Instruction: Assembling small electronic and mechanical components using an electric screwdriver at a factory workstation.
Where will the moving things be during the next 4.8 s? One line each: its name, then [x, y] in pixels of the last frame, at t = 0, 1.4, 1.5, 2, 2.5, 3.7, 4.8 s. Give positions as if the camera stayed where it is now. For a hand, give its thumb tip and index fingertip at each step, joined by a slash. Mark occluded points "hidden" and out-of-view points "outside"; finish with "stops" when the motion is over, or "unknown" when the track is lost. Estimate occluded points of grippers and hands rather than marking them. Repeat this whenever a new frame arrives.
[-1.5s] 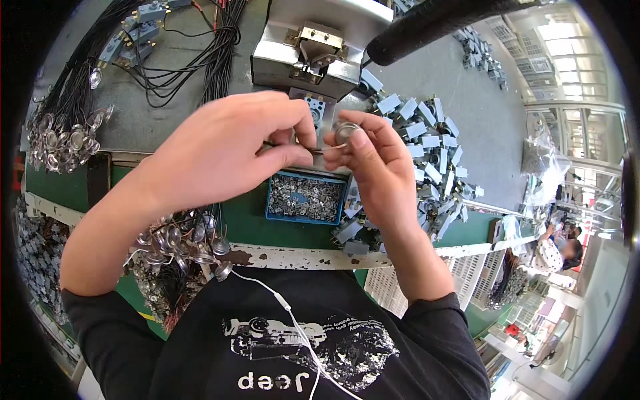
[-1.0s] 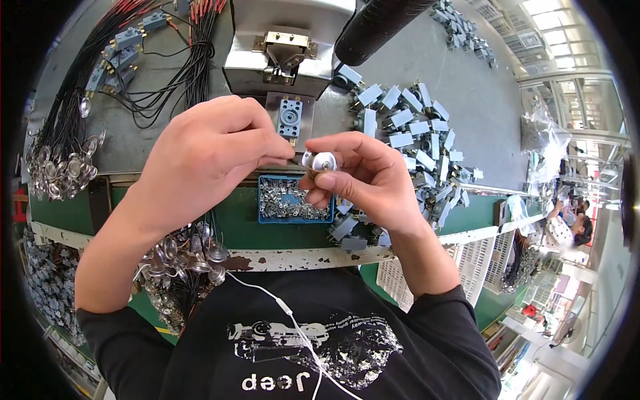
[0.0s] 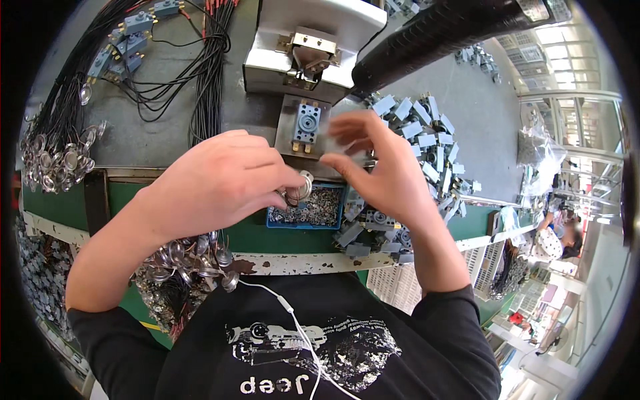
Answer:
black electric screwdriver: [445, 32] [343, 10] [324, 20] [438, 17] [406, 22] [394, 36] outside
metal sensor capsule with black lead: [301, 186] [313, 124] [307, 127] [307, 125] [311, 127] [306, 130] [310, 122]
left hand: [275, 204]/[288, 186] [301, 142]/[291, 125] [299, 142]/[287, 127] [298, 145]/[294, 124] [302, 144]/[296, 124] [297, 142]/[294, 123] [283, 222]/[283, 218]

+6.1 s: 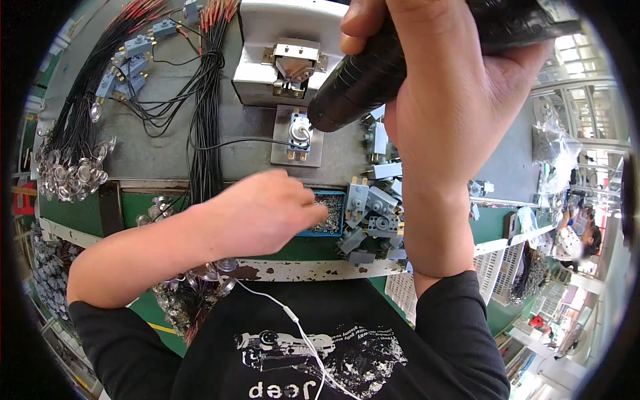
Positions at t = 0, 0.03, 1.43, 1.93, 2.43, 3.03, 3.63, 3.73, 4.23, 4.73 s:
black electric screwdriver: [420, 55] [420, 56] [435, 61] [422, 64] [394, 34] stops
blue-grey thermostat housing: [299, 135] [299, 135] [299, 135] [299, 135] [292, 141] [157, 47] hidden hidden hidden hidden
metal sensor capsule with black lead: [300, 131] [300, 131] [296, 139] [298, 143] [286, 150] hidden hidden hidden hidden hidden
blue-grey thermostat housing: hidden hidden hidden hidden hidden [416, 101] [325, 144] [333, 147] [300, 118] [313, 145]
metal sensor capsule with black lead: hidden hidden hidden hidden hidden hidden [291, 293] [296, 283] [287, 275] [287, 273]
left hand: [295, 218]/[300, 214] [295, 208]/[299, 204] [297, 152]/[297, 124] [300, 153]/[303, 124] [274, 151]/[297, 120] [143, 75]/[150, 50] [211, 191]/[223, 182] [233, 205]/[242, 194] [240, 210]/[247, 200] [244, 209]/[247, 199]
right hand: outside outside [269, 66]/[290, 26] [253, 26]/outside [456, 35]/[498, 22] [415, 114]/[415, 84] [339, 171]/[324, 117] [338, 165]/[319, 129] [313, 150]/[292, 118] [303, 156]/[306, 128]

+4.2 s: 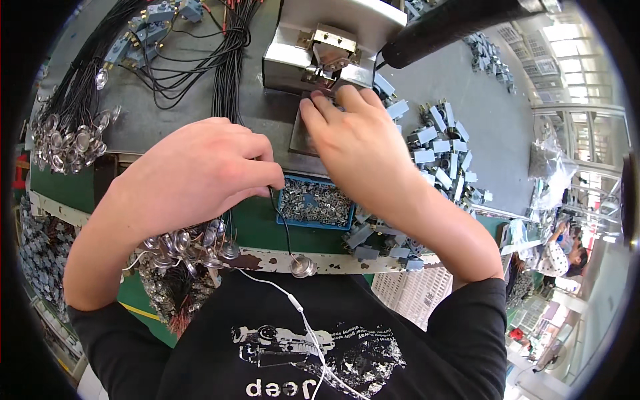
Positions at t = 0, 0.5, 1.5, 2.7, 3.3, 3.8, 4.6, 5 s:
black electric screwdriver: [455, 22] [455, 22] [455, 22] [455, 22] [455, 22] [455, 22] [455, 22] [455, 57]
blue-grey thermostat housing: [325, 108] [334, 136] [326, 121] stops
metal sensor capsule with black lead: [301, 266] [301, 264] [320, 262] [367, 139] [366, 159] [360, 171] [323, 124] [321, 125]
left hand: [255, 196]/[265, 186] [260, 194]/[265, 184] [267, 196]/[277, 180] [286, 151]/[288, 132] [306, 160]/[322, 151] [297, 160]/[326, 166] [308, 138]/[314, 121] [306, 138]/[308, 122]
right hand: [332, 142]/[315, 107] [322, 146]/[328, 119] [322, 215]/[316, 174] [352, 152]/[357, 114] [361, 171]/[347, 139] [360, 174]/[344, 143] [570, 120]/[577, 77] unknown

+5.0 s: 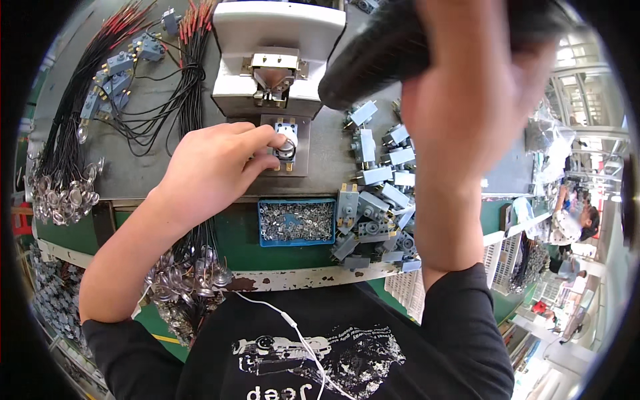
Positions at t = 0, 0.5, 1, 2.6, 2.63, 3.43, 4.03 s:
black electric screwdriver: [410, 45] [278, 41] [369, 32] [293, 76] [291, 77] [323, 55] [407, 61]
left hand: [272, 161]/[272, 145] [278, 161]/[273, 146] [278, 164]/[275, 146] [275, 162]/[273, 144] [275, 162]/[273, 144] [269, 162]/[269, 143] [278, 160]/[286, 140]

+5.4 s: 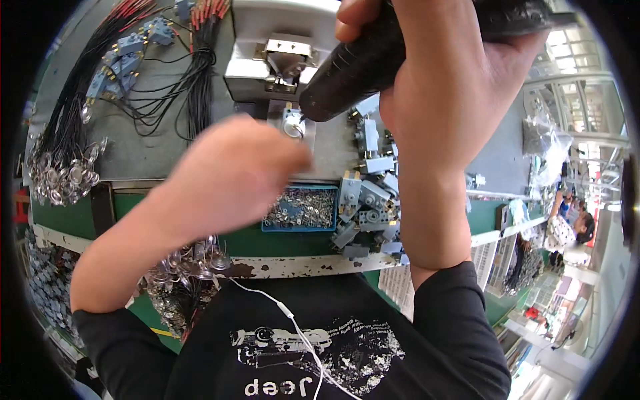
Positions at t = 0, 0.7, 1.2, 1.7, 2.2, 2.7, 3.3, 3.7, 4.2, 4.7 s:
black electric screwdriver: [410, 45] [444, 63] [389, 46] [403, 43] [440, 73] [405, 10] stops
blue-grey thermostat housing: [293, 122] [293, 122] [293, 122] [289, 135] [285, 150] hidden hidden hidden hidden hidden
metal sensor capsule with black lead: [294, 123] [289, 138] [288, 138] [288, 143] [287, 150] hidden hidden hidden hidden hidden
blue-grey thermostat housing: hidden hidden hidden hidden hidden [418, 97] [324, 144] [288, 152] [300, 134] [287, 138]
metal sensor capsule with black lead: hidden hidden hidden hidden hidden hidden hidden [224, 265] [293, 241] [292, 242]
left hand: [284, 176]/[293, 167] [287, 149]/[281, 125] [286, 145]/[287, 112] [294, 141]/[293, 110] [280, 164]/[293, 134] unknown
right hand: outside [322, 11]/outside [267, 40]/[291, 12] [210, 60]/[238, 6] [337, 2]/outside [420, 94]/[427, 78] [351, 129]/[329, 82] [292, 177]/[286, 110] [302, 145]/[294, 107] [311, 134]/[284, 119]

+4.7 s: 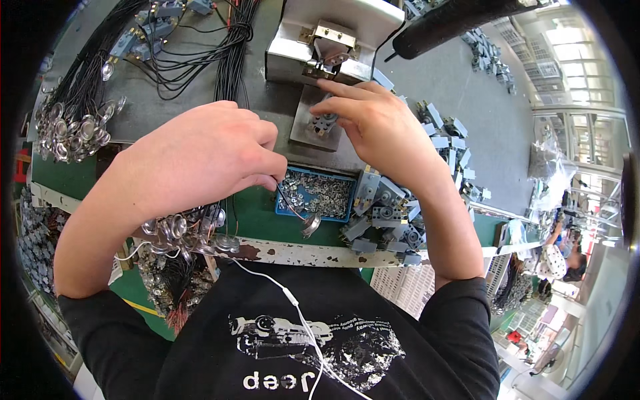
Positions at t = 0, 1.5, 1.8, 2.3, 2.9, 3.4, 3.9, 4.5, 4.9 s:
metal sensor capsule with black lead: [311, 225] [298, 227] [297, 227] [300, 227] [341, 200] [373, 154] [346, 138] [352, 140] [320, 166]
left hand: [264, 189]/[262, 179] [265, 183]/[270, 169] [263, 182]/[269, 169] [260, 178]/[266, 166] [224, 161]/[231, 132] [282, 140]/[299, 126] [288, 138]/[297, 131] [294, 135]/[318, 131] [284, 195]/[299, 191]
right hand: [340, 123]/[317, 105] [322, 135]/[320, 95] [326, 134]/[324, 101] [327, 136]/[336, 112] [315, 187]/[295, 170] [357, 162]/[352, 133] [340, 146]/[326, 122] [346, 149]/[336, 110] [321, 176]/[311, 154]

